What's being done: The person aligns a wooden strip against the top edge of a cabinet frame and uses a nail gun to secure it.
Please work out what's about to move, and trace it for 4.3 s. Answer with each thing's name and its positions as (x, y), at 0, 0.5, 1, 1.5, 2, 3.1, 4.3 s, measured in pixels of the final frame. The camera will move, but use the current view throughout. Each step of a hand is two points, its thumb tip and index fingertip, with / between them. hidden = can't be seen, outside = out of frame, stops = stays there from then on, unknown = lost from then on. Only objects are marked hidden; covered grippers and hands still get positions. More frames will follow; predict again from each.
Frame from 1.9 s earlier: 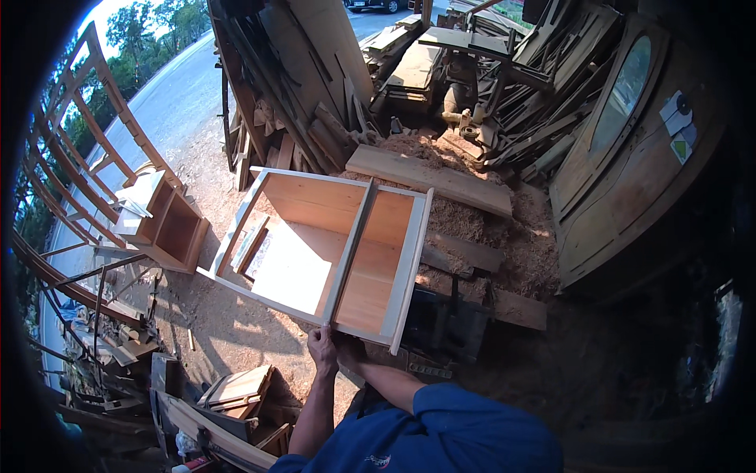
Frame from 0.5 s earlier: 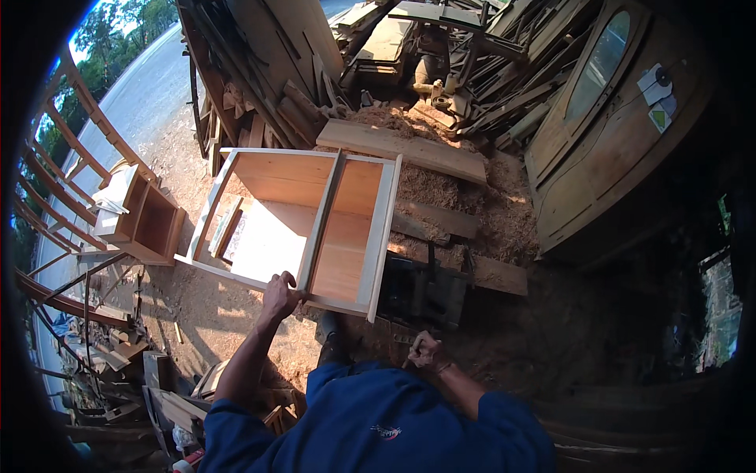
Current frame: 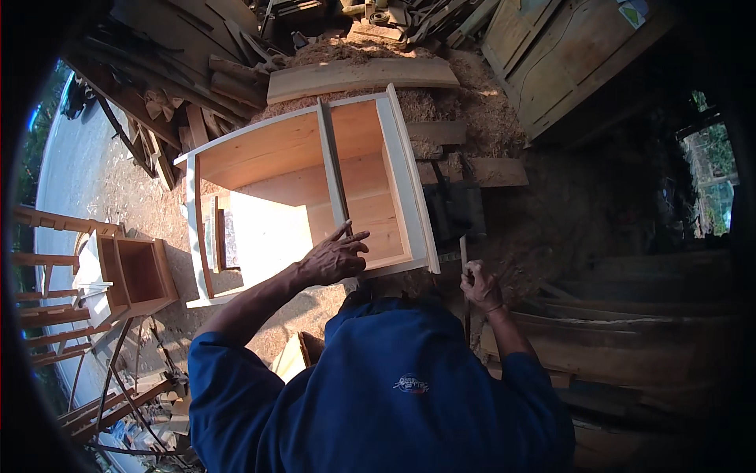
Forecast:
wooden trim strip: (335, 183) (337, 188) (344, 195) (343, 203) (347, 217) (351, 226) (351, 218)
wooden trim strip: (465, 278) (482, 291) (410, 311) (389, 298) (371, 285) (376, 286) (383, 280)
left hand: (358, 275)/(360, 270) (350, 273)/(353, 270) (347, 266)/(361, 266) (350, 267)/(359, 268) (345, 264)/(358, 267) stops
right hand: (464, 280)/(467, 272) (471, 295)/(489, 288) (418, 307)/(426, 299) (356, 290)/(366, 285) (349, 282)/(361, 279) (348, 283)/(358, 279) (342, 285)/(355, 282)

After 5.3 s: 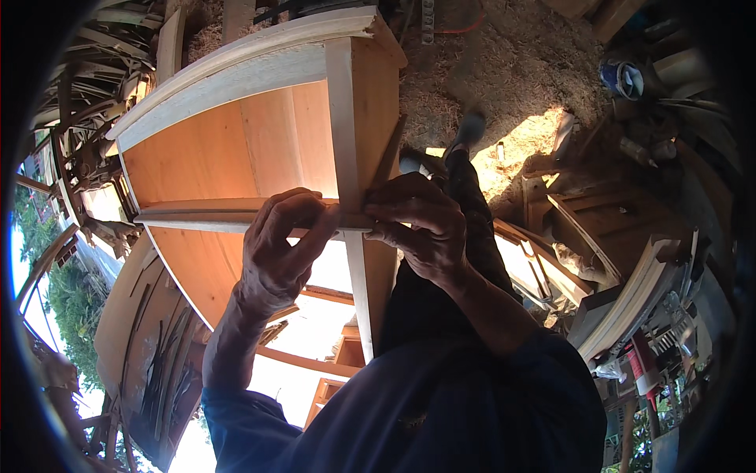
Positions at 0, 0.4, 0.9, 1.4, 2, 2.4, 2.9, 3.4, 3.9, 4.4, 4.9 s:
wooden trim strip: (242, 214) (239, 213) (237, 212) (235, 214) (235, 214) (232, 213) (227, 217) stops
wooden trim strip: (389, 156) (387, 161) (385, 160) (385, 159) (383, 163) (380, 162) (381, 166) (380, 170) (382, 170) (384, 166) (386, 165)
left hand: (324, 227)/(339, 208) (325, 225)/(340, 207) (330, 228)/(338, 207) (327, 231)/(319, 211) (331, 224)/(327, 206) (330, 226)/(327, 206) (331, 220)/(331, 208) (326, 222)/(330, 207) (324, 221)/(326, 201) (324, 222)/(329, 197) (330, 218)/(335, 197)
right hand: (365, 236)/(366, 213) (366, 240)/(369, 212) (369, 237)/(369, 213) (368, 235)/(369, 212) (370, 233)/(371, 209) (372, 231)/(371, 206) (373, 225)/(370, 205) (370, 226)/(369, 207) (368, 221)/(367, 200) stops

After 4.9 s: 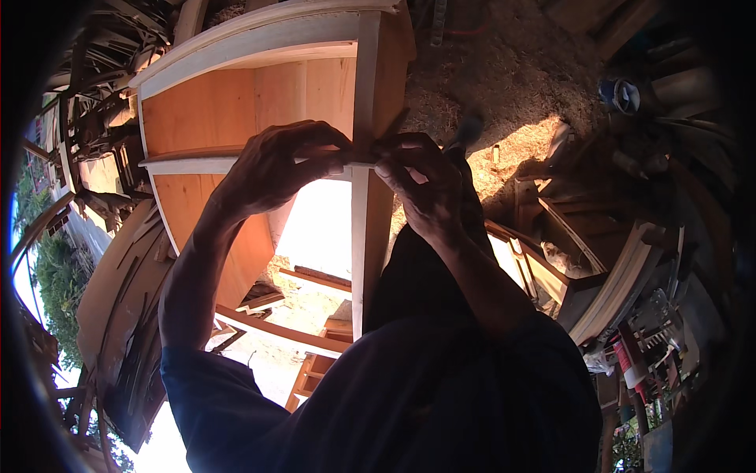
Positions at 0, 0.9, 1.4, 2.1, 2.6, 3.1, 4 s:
wooden trim strip: (239, 154) (237, 156) (237, 156) (235, 156) (228, 159) (220, 148) (232, 145)
wooden trim strip: (393, 127) (395, 125) (397, 123) (397, 123) (409, 136) hidden (154, 92)
left hand: (338, 169)/(344, 152) (336, 167)/(343, 161) (332, 161)/(334, 158) (331, 167)/(327, 151) (332, 167)/(336, 160) (360, 153)/(360, 143) (365, 146)/(363, 135)
right hand: (373, 172)/(376, 156) (367, 175)/(369, 152) (375, 170)/(375, 153) (364, 168)/(363, 151) (409, 147)/(407, 136) unknown

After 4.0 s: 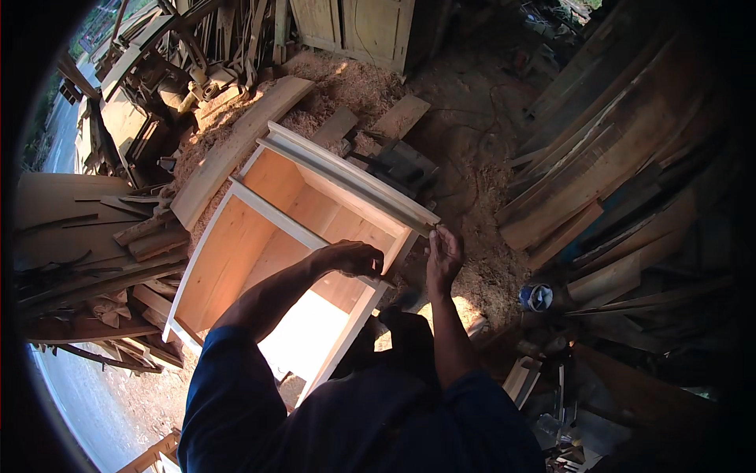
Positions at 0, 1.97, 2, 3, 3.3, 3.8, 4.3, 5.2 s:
wooden trim strip: (305, 229) (311, 221) (312, 220) (316, 231) (319, 231) stops
wooden trim strip: (345, 183) (335, 205) stops
blue and grey nail gun: hidden (483, 273) (477, 278) (446, 282) stops
right hand: (439, 232)/(445, 228) (484, 294)/(489, 271) (479, 298)/(483, 273) (453, 312)/(453, 283) (450, 312)/(450, 281) (453, 317)/(456, 281) (452, 316)/(453, 285) (448, 314)/(452, 286)

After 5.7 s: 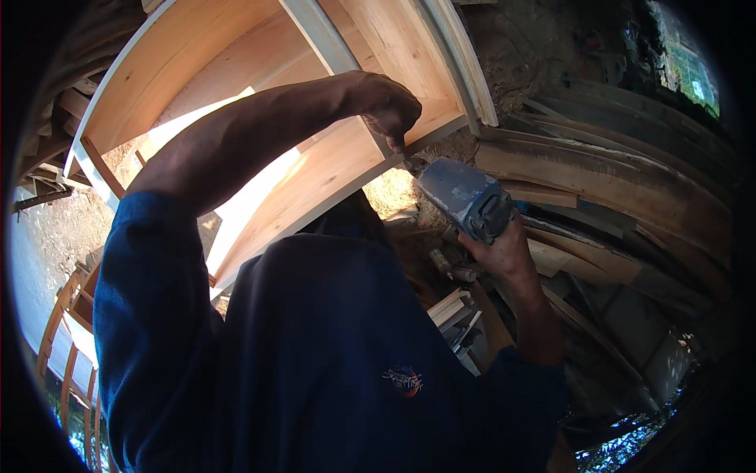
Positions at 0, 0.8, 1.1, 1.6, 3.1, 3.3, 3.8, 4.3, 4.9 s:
wooden trim strip: (344, 45) (337, 34) (332, 39) (344, 41) (346, 42) (345, 42) (346, 40) (324, 20) (317, 11)
blue and grey nail gun: (465, 199) (497, 204) (478, 189) (461, 175) (468, 169) (467, 168) (466, 168) (509, 117) (458, 152)
left hand: (402, 157)/(375, 132) (384, 123)/(380, 114) (377, 126)/(376, 120) (389, 123)/(380, 120) (390, 119)/(380, 115) (390, 119)/(379, 116) (391, 118)/(380, 116) (361, 87)/(365, 77) (351, 71)/(348, 63)
right hand: (459, 234)/(472, 205) (505, 225)/(514, 189) (498, 194)/(483, 151) (483, 179)/(463, 139) (483, 181)/(469, 142) (484, 183)/(472, 141) (477, 186)/(456, 130) (507, 161)/(509, 158) (438, 177)/(432, 179)

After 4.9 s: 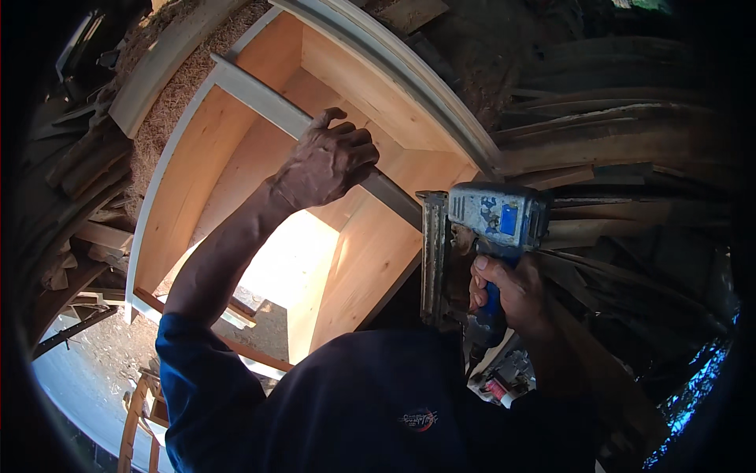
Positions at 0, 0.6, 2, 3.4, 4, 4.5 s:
blue and grey nail gun: (487, 231) (475, 250) (472, 248) (463, 251) (485, 244) (473, 165)
left hand: (370, 172)/(364, 165) (367, 181)/(369, 167) (371, 185)/(371, 165) (362, 176)/(370, 167) (365, 176)/(375, 164) (310, 125)/(312, 111)
right hand: (477, 259)/(473, 258) (454, 283)/(451, 267) (454, 281)/(449, 258) (440, 284)/(435, 269) (463, 282)/(459, 255) (483, 220)/(479, 215)

